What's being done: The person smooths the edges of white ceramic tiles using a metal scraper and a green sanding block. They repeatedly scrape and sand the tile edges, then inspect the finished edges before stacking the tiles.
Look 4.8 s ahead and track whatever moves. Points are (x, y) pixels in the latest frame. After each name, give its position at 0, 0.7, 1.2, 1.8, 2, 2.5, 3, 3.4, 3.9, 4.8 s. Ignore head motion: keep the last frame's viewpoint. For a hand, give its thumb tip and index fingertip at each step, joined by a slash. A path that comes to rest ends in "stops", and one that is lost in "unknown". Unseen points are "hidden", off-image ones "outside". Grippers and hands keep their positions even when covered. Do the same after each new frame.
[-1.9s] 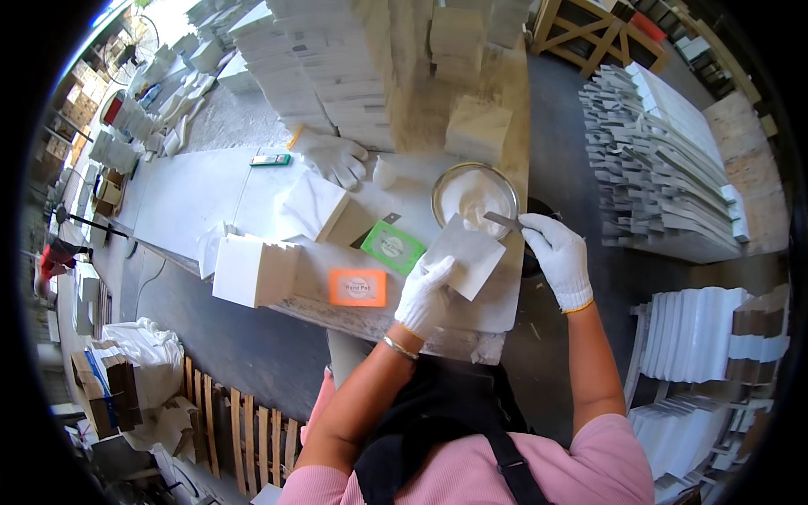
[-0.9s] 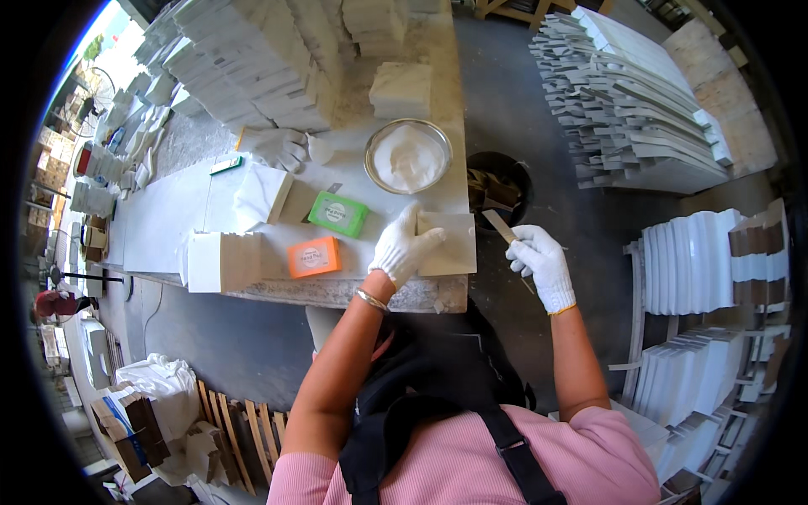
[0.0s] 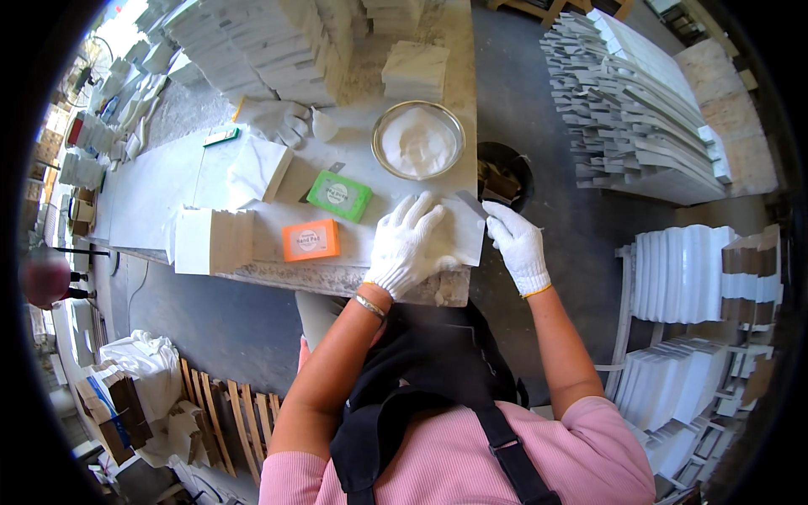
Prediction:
metal scraper blade: (473, 206) (475, 218) (470, 223) (469, 211) (463, 240) (524, 226) (445, 156) (451, 161) stops
green sanding block: (338, 196) (338, 196) (338, 196) (338, 196) (338, 196) (338, 196) (338, 196) (327, 200) (433, 177) (493, 206)
left hand: (451, 260)/(438, 206) (455, 260)/(437, 205) (453, 260)/(439, 206) (453, 258)/(438, 204) (455, 258)/(439, 202) (509, 334)/(525, 286) (468, 267)/(466, 203) (471, 238)/(475, 208) (469, 265)/(464, 205) (469, 270)/(469, 210)
right hand: (491, 220)/(486, 205) (494, 235)/(490, 219) (490, 239)/(487, 223) (489, 224)/(485, 211) (487, 249)/(480, 236) (540, 245)/(536, 227) (455, 156)/(454, 151) (343, 210)/(335, 171) (445, 182)/(444, 140) (497, 207)/(500, 191)

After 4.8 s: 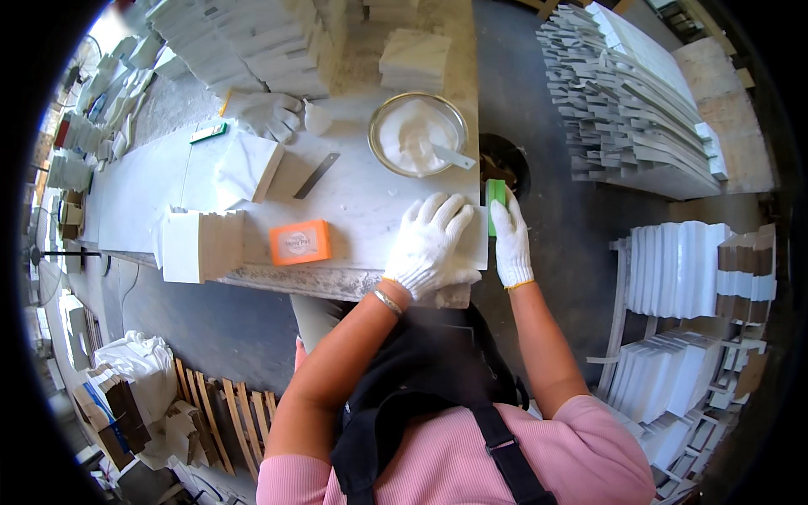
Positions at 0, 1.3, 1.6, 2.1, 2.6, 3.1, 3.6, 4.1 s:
green sanding block: (495, 205) (499, 224) (493, 213) (497, 227) (496, 236) (494, 237) (493, 227) (494, 241)
right hand: (498, 205)/(501, 187) (499, 223)/(504, 201) (495, 212)/(492, 194) (498, 227)/(499, 206) (495, 234)/(506, 204) (491, 240)/(507, 207) (491, 232)/(504, 205) (491, 243)/(502, 217)

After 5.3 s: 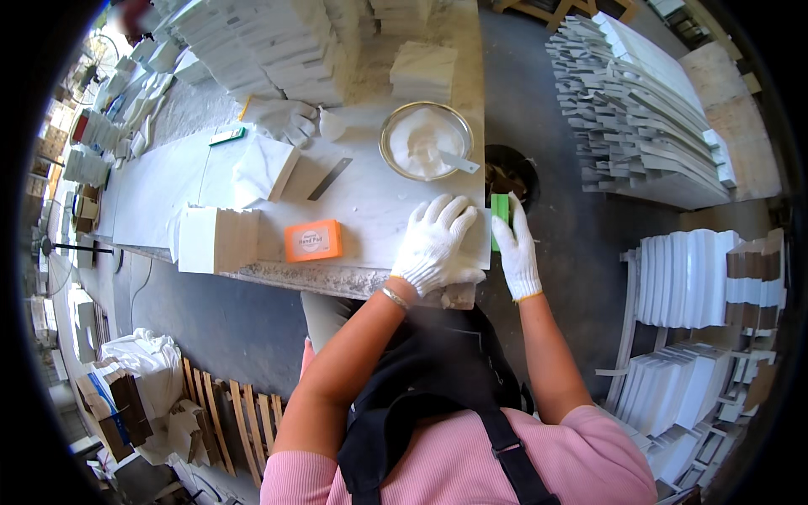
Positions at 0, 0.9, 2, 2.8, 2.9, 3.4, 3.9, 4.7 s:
metal scraper blade: (458, 163) (458, 163) (462, 162) (494, 212) (488, 207) (490, 218) (485, 220) (479, 237)
green sanding block: (500, 220) (499, 218) (327, 184) stops
right hand: (495, 221)/(510, 196) (498, 216)/(505, 195) (456, 165)/(465, 144) (511, 223)/(503, 212) (505, 217)/(498, 205) (506, 228)/(498, 214) (501, 229)/(494, 214) (497, 249)/(489, 233)

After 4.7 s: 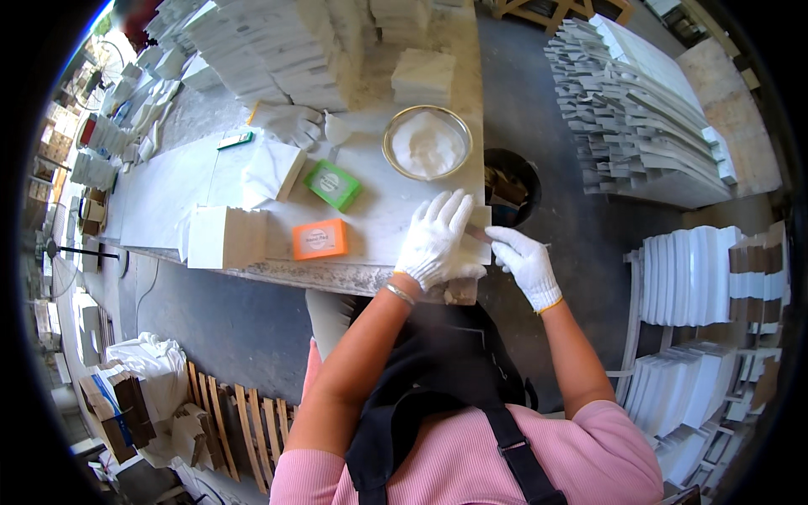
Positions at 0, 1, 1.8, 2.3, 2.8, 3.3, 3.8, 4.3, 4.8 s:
white square tile: (473, 244) (461, 230) (474, 239) (446, 206) (441, 215) (458, 229) stops
metal scraper blade: (480, 235) (511, 249) (505, 253) (512, 253) (527, 228) (452, 214) (452, 225) (434, 224) (434, 223)
left hand: (476, 266)/(467, 196) (473, 298)/(480, 261) (482, 266)/(472, 219) (445, 235)/(448, 203) (425, 222)/(427, 205) (437, 230)/(441, 215) (441, 236)/(443, 219) (439, 230)/(440, 220) (438, 230)/(441, 215)
right hand: (497, 245)/(490, 230) (524, 267)/(519, 249) (518, 271)/(514, 254) (524, 270)/(520, 253) (540, 244)/(534, 228) (474, 206)/(466, 201) (470, 219)/(452, 211) (457, 218)/(436, 210) (458, 215)/(439, 208)

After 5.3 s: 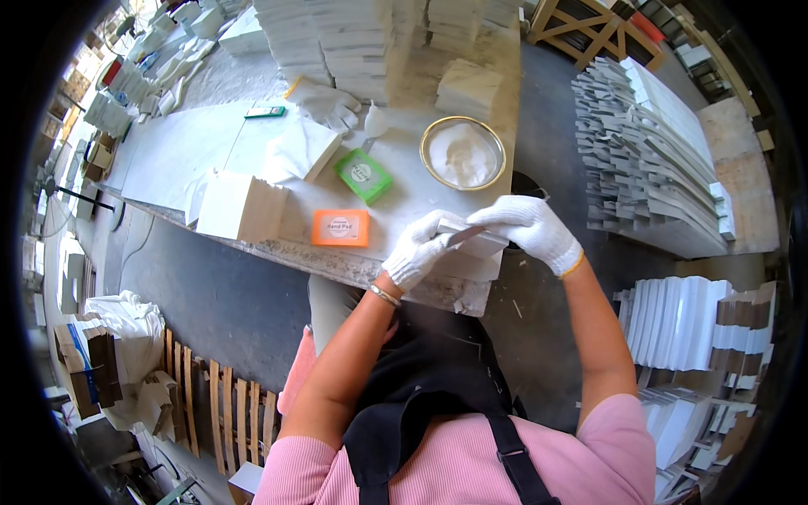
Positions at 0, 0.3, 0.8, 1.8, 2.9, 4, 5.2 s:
metal scraper blade: (466, 235) (478, 237) (477, 237) (492, 240) (492, 271) (496, 264) (499, 264)
left hand: (461, 238)/(464, 228) (460, 240)/(465, 229) (461, 241)/(464, 231) (458, 237)/(462, 226) (476, 248)/(476, 213) (480, 282)/(479, 211) (479, 279)/(484, 217)
right hand: (495, 231)/(476, 220) (505, 240)/(486, 224) (502, 238)/(485, 223) (519, 242)/(503, 225) (503, 274)/(499, 269) (513, 269)/(506, 258) (515, 270)/(508, 261)

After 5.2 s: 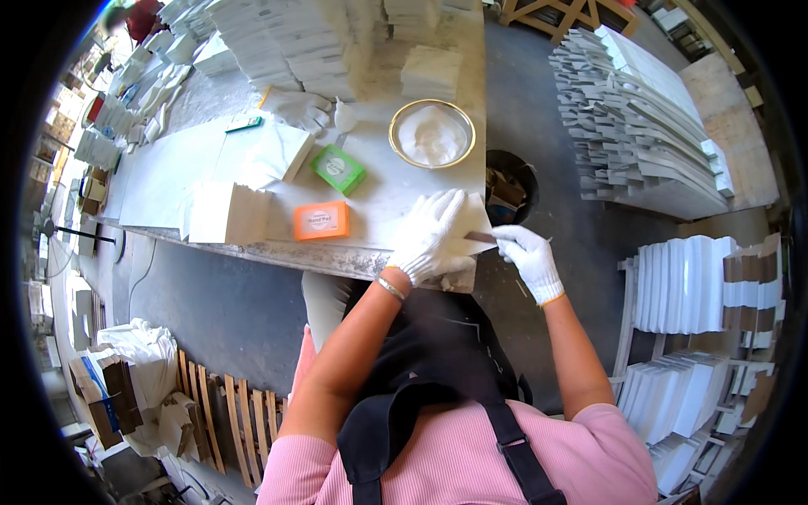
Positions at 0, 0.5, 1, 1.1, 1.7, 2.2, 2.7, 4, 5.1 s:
white square tile: (468, 226) (468, 226) (459, 225) (459, 225) (459, 225) (462, 224) (459, 225) (453, 307) (469, 309)
metal scraper blade: (481, 237) (507, 230) (450, 245) (453, 245) (446, 141) (451, 153) stops
left hand: (465, 256)/(460, 192) (470, 251)/(454, 196) (448, 244)/(451, 242) (422, 230)/(430, 230) (377, 260)/(381, 253) (455, 258)/(439, 213) (466, 262)/(443, 185) (448, 347)/(458, 265) (453, 328)/(470, 276)
right hand: (501, 242)/(493, 234) (523, 249)/(519, 226) (476, 268)/(470, 238) (480, 266)/(473, 237) (469, 150)/(467, 141) (492, 233)/(496, 227) (472, 226)/(477, 239) (483, 258)/(494, 224) (484, 264)/(492, 227)

